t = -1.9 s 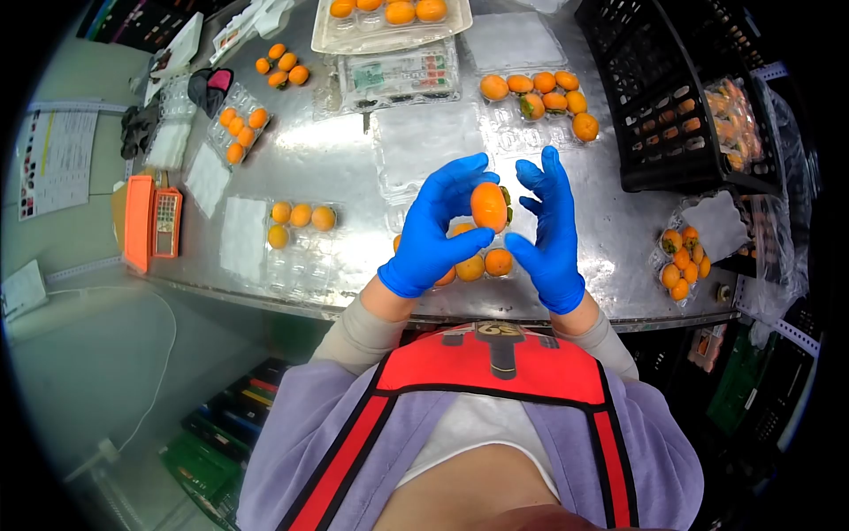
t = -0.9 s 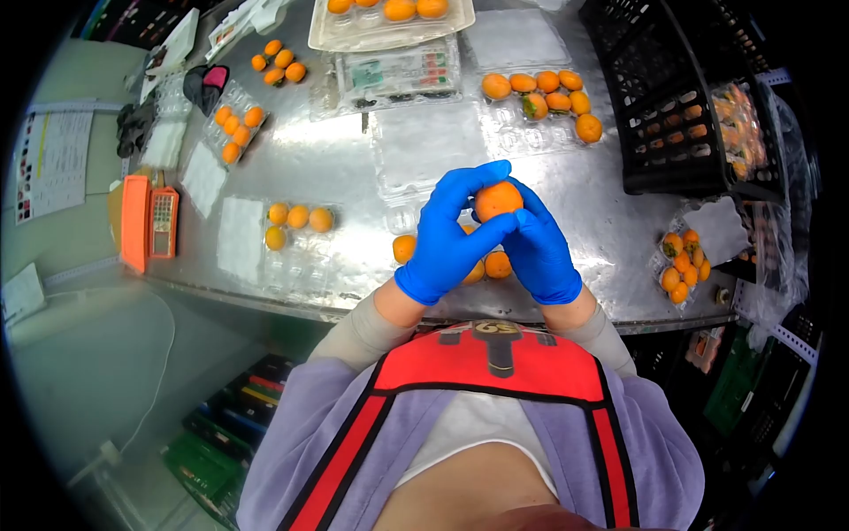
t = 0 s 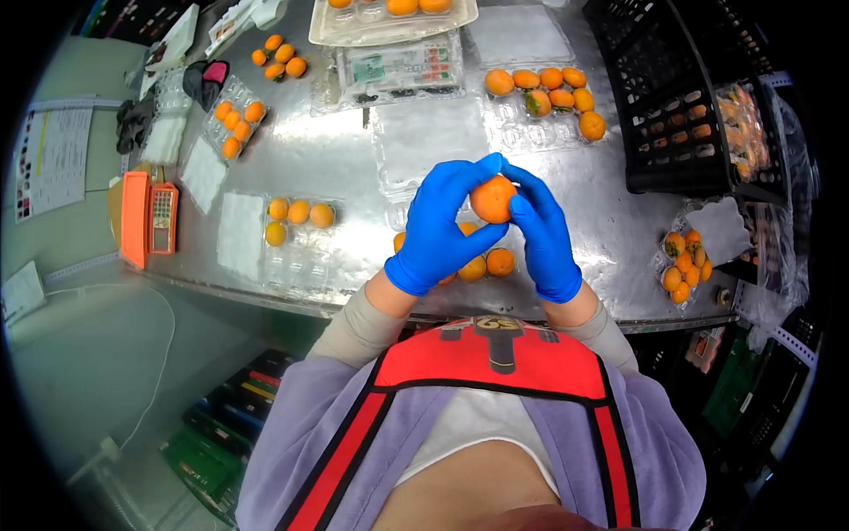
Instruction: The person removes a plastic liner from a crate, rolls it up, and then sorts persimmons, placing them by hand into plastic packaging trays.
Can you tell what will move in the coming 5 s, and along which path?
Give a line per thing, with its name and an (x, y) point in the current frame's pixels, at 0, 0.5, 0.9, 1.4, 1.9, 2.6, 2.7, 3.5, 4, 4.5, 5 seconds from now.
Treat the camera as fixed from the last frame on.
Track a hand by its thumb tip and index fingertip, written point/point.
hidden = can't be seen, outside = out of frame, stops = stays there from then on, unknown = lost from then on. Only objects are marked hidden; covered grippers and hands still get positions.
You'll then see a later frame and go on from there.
orange persimmon with green calyx: (494, 199) (489, 200) (480, 194) (476, 190) (489, 103) (420, 33) (392, 23) (356, 18) (349, 16) (342, 15) (342, 15)
left hand: (501, 225)/(500, 162) (495, 227)/(490, 169) (491, 223)/(473, 164) (488, 208)/(466, 162) (453, 218)/(417, 161) (407, 255)/(370, 215) (402, 255)/(365, 218) (400, 258)/(368, 222) (395, 264)/(362, 230) (456, 258)/(442, 216) (482, 254)/(481, 214)
right hand: (515, 199)/(506, 169) (516, 197)/(499, 175) (514, 192)/(498, 169) (478, 215)/(489, 162) (485, 120)/(507, 74) (415, 47)/(423, 17) (389, 36)/(395, 7) (353, 24)/(360, 6) (384, 34)/(379, 8) (553, 200)/(554, 185) (532, 226)/(533, 210)

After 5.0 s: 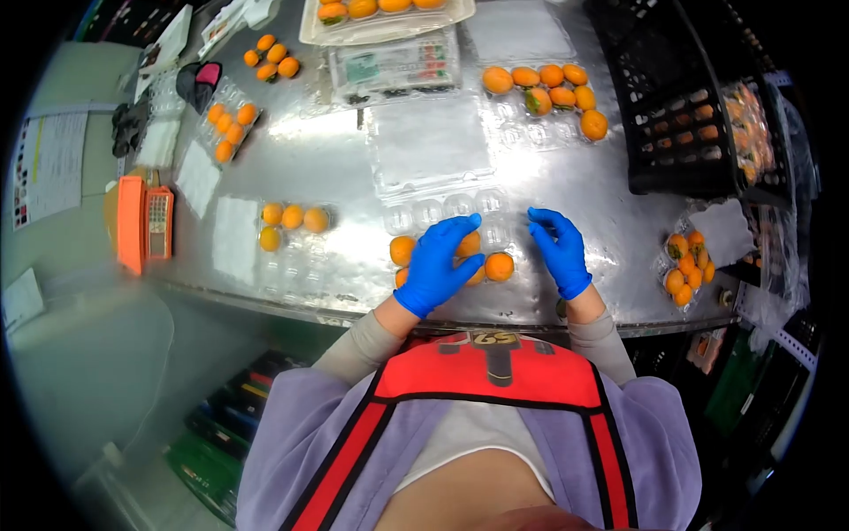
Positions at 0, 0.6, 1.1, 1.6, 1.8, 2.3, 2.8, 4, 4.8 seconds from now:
orange persimmon with green leaf: (537, 101) (537, 101) (537, 101) (537, 101) (537, 101) (537, 101) (537, 101) (537, 101) (474, 75)
left hand: (480, 260)/(478, 219) (407, 269)/(402, 232) (401, 280)/(403, 244) (419, 274)/(423, 240) (411, 254)/(412, 218) (431, 245)/(436, 211) (393, 249)/(391, 216) unknown
right hand: (532, 230)/(533, 213) (535, 225)/(543, 198) (537, 225)/(545, 198) (537, 224)/(547, 198) (537, 224)/(548, 202) (539, 220)/(551, 200) (537, 99)/(551, 87) (554, 113)/(561, 90) (479, 96)/(493, 58)

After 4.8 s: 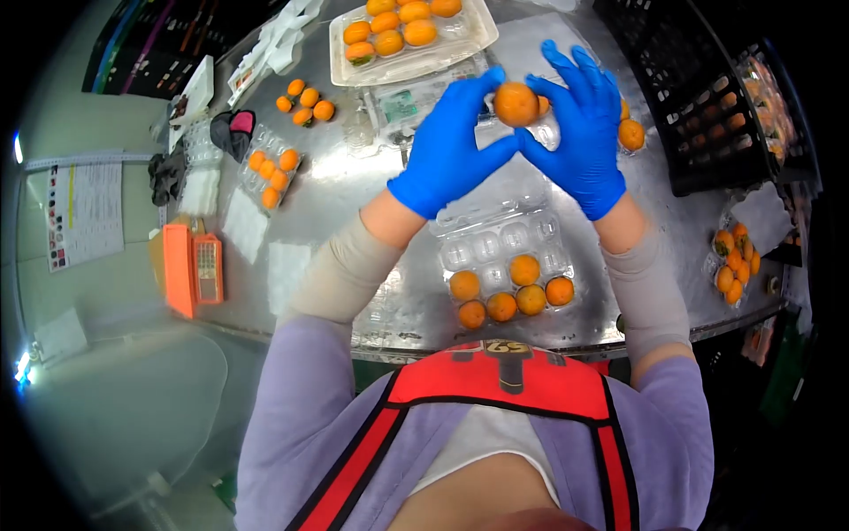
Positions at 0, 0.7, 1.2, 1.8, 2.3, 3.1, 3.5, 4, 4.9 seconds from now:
orange persimmon with green leaf: (516, 104) (339, 4) hidden hidden (356, 16) stops
yellow-orange persimmon: (381, 4) hidden hidden hidden (528, 119) (583, 122) (591, 117) stops
deep orange persimmon: (596, 112) (596, 112) (596, 112) (596, 112) (597, 113) (614, 138) (550, 74) hidden hidden
left hand: (512, 141)/(498, 82) (351, 6)/outside (357, 15)/(347, 6) (387, 4)/outside (524, 137)/(532, 75) (600, 154)/(594, 107) (562, 100)/(550, 46) (394, 2)/outside (297, 45)/(298, 35)
right hand: (524, 124)/(532, 85) (584, 93)/(589, 68) (564, 106)/(559, 79) (629, 131)/(640, 112) (603, 125)/(605, 95) (609, 156)/(633, 130) (578, 128)/(604, 94) (591, 124)/(600, 99) (592, 156)/(600, 133)

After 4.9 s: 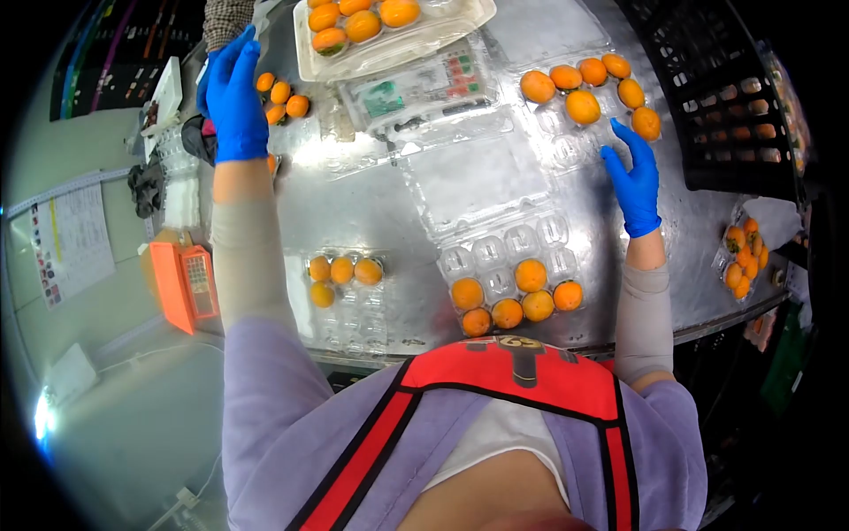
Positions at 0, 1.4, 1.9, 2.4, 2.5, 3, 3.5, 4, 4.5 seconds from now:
small orange persimmon: (565, 77) (565, 77) (565, 77) (565, 77) (565, 77) (565, 77) (565, 77) (599, 72) (622, 86)
clear plastic clamshell tray with six persimmons: (497, 223) (497, 223) (520, 229) (510, 210) stops
left hand: (250, 47)/(251, 33) (448, 269)/(421, 235) (480, 265)/(448, 228) unknown
right hand: (606, 151)/(615, 125) (587, 249)/(588, 228) (590, 273)/(591, 253) (572, 269)/(574, 247) (574, 270)/(575, 249) (639, 115)/(642, 100) (639, 82)/(637, 64) (598, 78)/(608, 59) (613, 101)/(629, 68)

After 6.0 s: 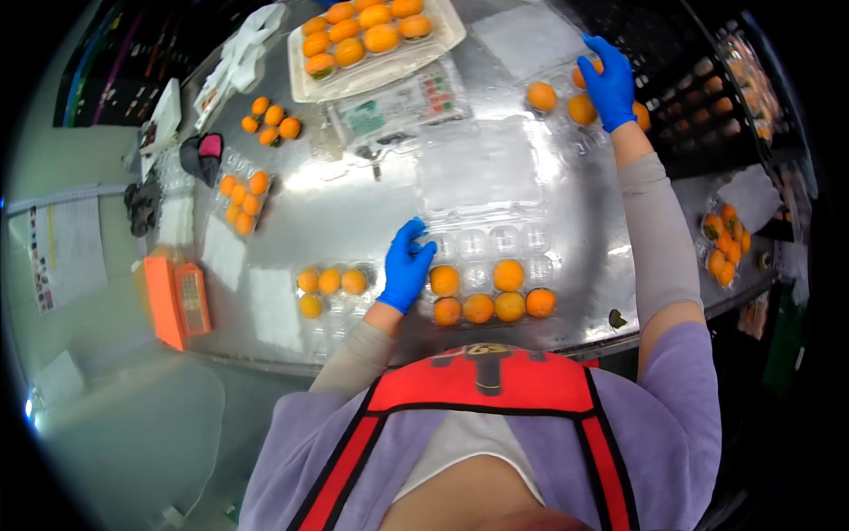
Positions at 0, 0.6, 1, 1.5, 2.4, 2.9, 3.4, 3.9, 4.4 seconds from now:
small orange persimmon: (584, 73) (582, 77) (530, 28) (459, 8) hidden hidden (492, 6) (477, 9) (416, 13)
left hand: (431, 248)/(416, 222) (432, 247)/(418, 221) (431, 247)/(418, 222) (421, 249)/(412, 210) (423, 253)/(421, 228) (423, 252)/(421, 229) (430, 255)/(430, 232) (429, 262)/(427, 238) (411, 259)/(408, 228)
right hand: (578, 57)/(582, 38) (591, 83)/(575, 64) (532, 41)/(534, 5) (462, 21)/outside outside (410, 8)/outside (498, 3)/outside (484, 17)/outside (426, 23)/outside

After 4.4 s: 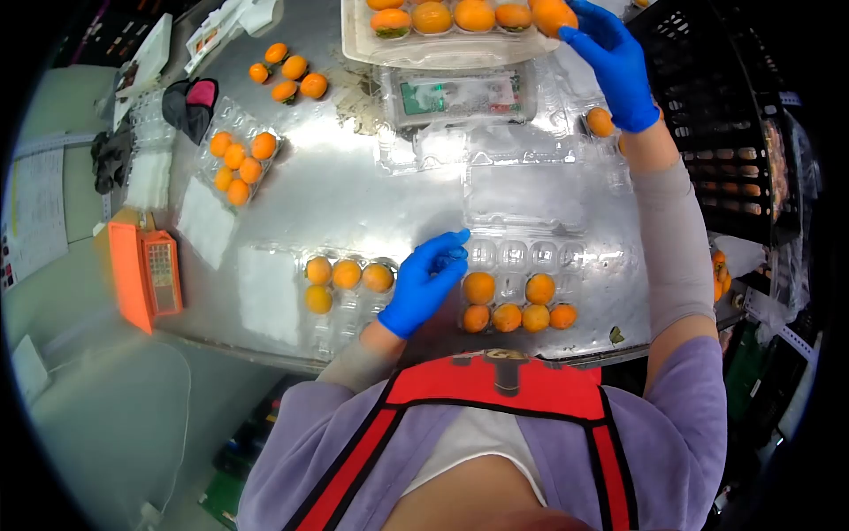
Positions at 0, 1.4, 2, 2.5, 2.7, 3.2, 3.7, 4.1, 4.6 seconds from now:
small orange persimmon: (553, 16) (428, 254) hidden hidden hidden hidden hidden hidden hidden
orange persimmon with green calyx: hidden hidden (626, 247) (605, 260) (611, 255) (607, 255) (605, 253) stops
left hand: (461, 267)/(460, 233) (433, 306)/(439, 222) outside outside (539, 4)/outside outside outside outside outside
right hand: (565, 34)/(567, 2) outside (641, 258)/(624, 230) (623, 266)/(602, 242) (627, 262)/(606, 238) (626, 261)/(604, 237) (623, 258)/(602, 237) stops

